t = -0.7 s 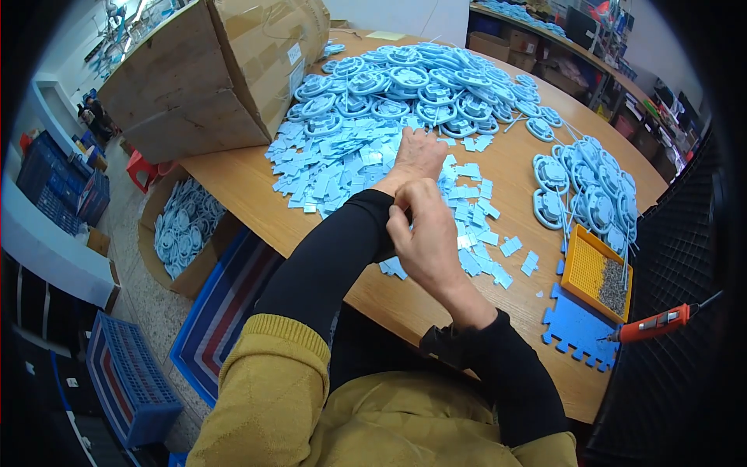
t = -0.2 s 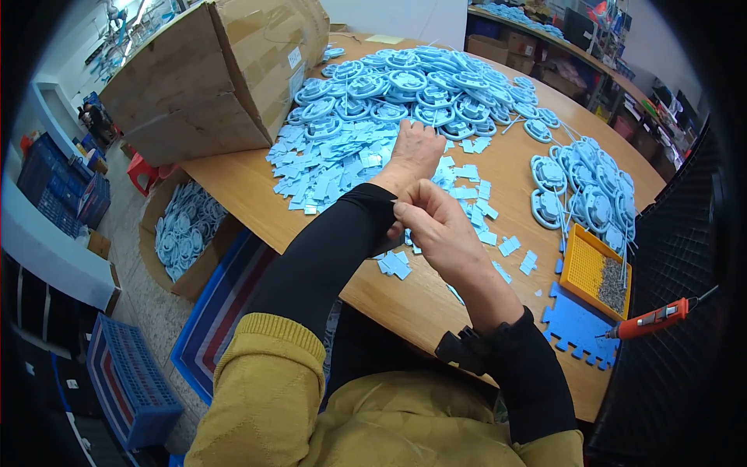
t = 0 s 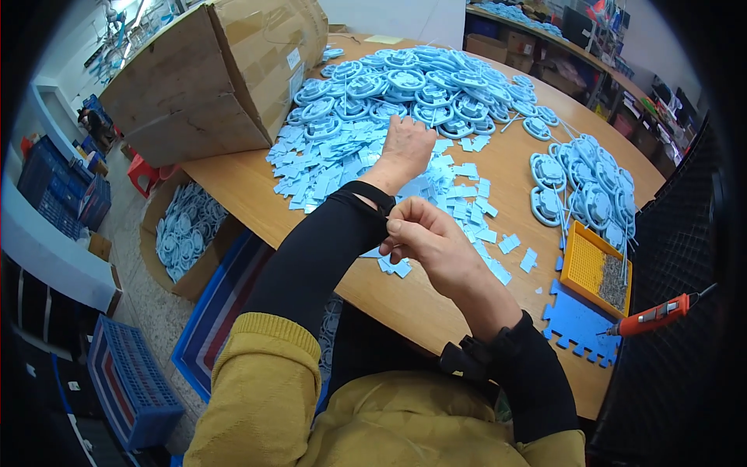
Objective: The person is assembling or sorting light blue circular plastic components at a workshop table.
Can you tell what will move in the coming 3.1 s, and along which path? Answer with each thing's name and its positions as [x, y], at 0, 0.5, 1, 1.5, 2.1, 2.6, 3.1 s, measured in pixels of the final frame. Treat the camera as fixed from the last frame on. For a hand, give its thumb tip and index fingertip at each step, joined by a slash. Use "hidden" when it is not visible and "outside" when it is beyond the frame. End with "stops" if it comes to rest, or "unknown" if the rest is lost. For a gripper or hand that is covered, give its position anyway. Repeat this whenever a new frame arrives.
left hand: [423, 146]/[425, 144] [425, 148]/[427, 147] [422, 151]/[419, 145] [427, 154]/[425, 147] [437, 158]/[433, 150] [429, 146]/[427, 144] [428, 160]/[427, 159]
right hand: [390, 221]/[392, 230] [390, 208]/[381, 211] [380, 215]/[372, 217] [384, 202]/[381, 204] [385, 213]/[390, 204] [386, 214]/[396, 195] [398, 205]/[394, 191]

